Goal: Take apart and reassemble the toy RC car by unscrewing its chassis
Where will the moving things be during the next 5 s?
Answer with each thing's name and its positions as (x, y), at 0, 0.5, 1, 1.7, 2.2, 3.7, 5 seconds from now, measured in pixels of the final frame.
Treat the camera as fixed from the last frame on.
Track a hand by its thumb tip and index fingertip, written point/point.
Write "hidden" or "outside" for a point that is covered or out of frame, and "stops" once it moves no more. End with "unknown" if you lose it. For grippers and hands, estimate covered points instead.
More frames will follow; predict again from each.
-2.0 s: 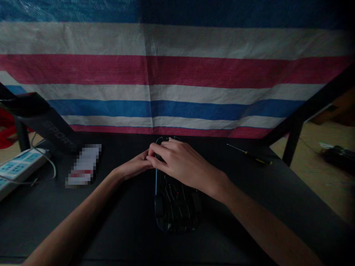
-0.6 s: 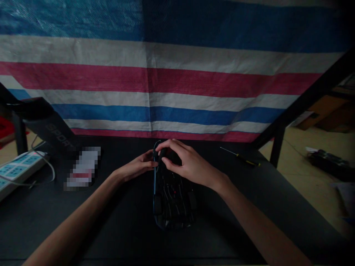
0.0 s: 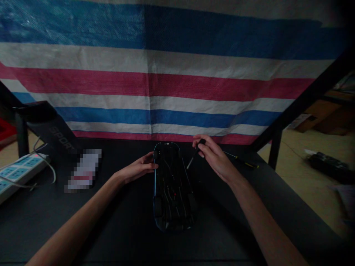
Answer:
short black-handled screwdriver: (196, 153) (204, 173) (203, 175) (201, 175) (201, 175) (200, 185) hidden
left hand: (158, 167)/(161, 154) (157, 166)/(161, 152) (157, 162)/(161, 155) (157, 160)/(160, 154) (157, 160)/(159, 154) (159, 167)/(163, 151) (158, 162)/(163, 148)
right hand: (199, 147)/(194, 140) (199, 169)/(193, 164) (198, 166)/(193, 163) (198, 165)/(193, 164) (200, 165)/(194, 163) (153, 155)/(164, 142) (155, 154)/(163, 144)

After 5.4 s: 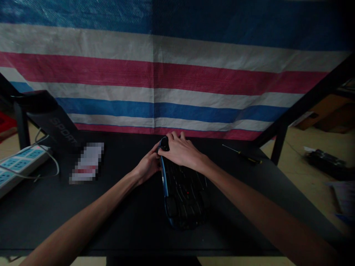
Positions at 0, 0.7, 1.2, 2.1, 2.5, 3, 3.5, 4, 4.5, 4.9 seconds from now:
short black-handled screwdriver: hidden hidden hidden (211, 151) (170, 160) (164, 162) (162, 160) (164, 160) stops
right hand: (159, 150)/(165, 140) (159, 152)/(168, 137) (160, 151)/(168, 141) (207, 137)/(208, 136) (171, 152)/(174, 155) (163, 158)/(164, 161) (165, 160)/(161, 157) (163, 159)/(161, 158) (161, 159)/(158, 155) (161, 158)/(158, 155)

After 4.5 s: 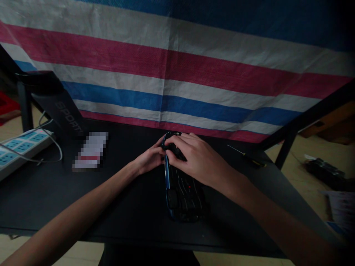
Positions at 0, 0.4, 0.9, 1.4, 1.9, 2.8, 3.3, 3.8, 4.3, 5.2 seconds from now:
short black-handled screwdriver: (176, 152) (176, 151) (176, 150) (174, 151) (173, 153) (179, 148) (219, 153) (215, 163) hidden hidden
left hand: (166, 154)/(170, 139) (166, 153)/(170, 141) (166, 152)/(171, 139) (166, 151)/(171, 139) (165, 150)/(168, 145) (164, 149)/(168, 145) (165, 150)/(171, 137) (164, 148)/(171, 138) (164, 148)/(172, 137) (169, 155)/(170, 134)
right hand: (168, 152)/(165, 148) (168, 152)/(165, 148) (169, 152)/(168, 152) (169, 152)/(165, 149) (163, 152)/(163, 149) (182, 154)/(176, 152) (222, 148)/(219, 142) (209, 162)/(206, 155) (169, 140)/(177, 133) (164, 141)/(175, 128)

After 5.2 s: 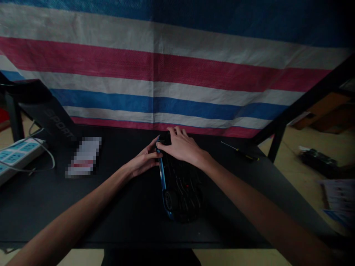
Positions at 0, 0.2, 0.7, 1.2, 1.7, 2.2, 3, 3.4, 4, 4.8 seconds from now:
black toy car chassis: (180, 178) (179, 181) (204, 162) (202, 170) stops
blue toy car body shell: (163, 177) (163, 179) (175, 175) (170, 177) stops
left hand: (163, 156)/(163, 135) (163, 156)/(164, 136) (160, 154)/(162, 135) (157, 154)/(160, 137) stops
right hand: (157, 143)/(168, 129) (157, 160)/(167, 135) (200, 144)/(193, 145) (213, 160)/(210, 155) (212, 161)/(206, 154) stops

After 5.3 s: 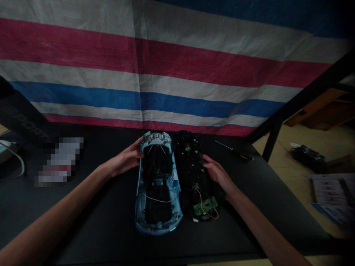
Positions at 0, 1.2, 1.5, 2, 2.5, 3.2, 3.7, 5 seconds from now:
black toy car chassis: (194, 175) (195, 175) (194, 175) (213, 176) (220, 172) (157, 187) (161, 189) (161, 183)
blue toy car body shell: (158, 183) (159, 182) (158, 183) (158, 182) (159, 182) (142, 184) (145, 183) (141, 180)
right hand: (202, 163)/(198, 155) (203, 163)/(198, 156) (202, 164)/(199, 157) (220, 162)/(207, 168) (237, 161)/(208, 157) (144, 171)/(162, 141) (139, 170)/(158, 150) (192, 161)/(191, 154)

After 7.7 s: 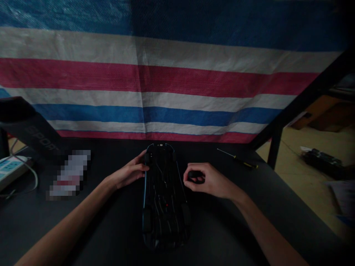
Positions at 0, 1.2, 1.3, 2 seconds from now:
right hand: (185, 184)/(185, 184) (180, 180)/(179, 179) stops

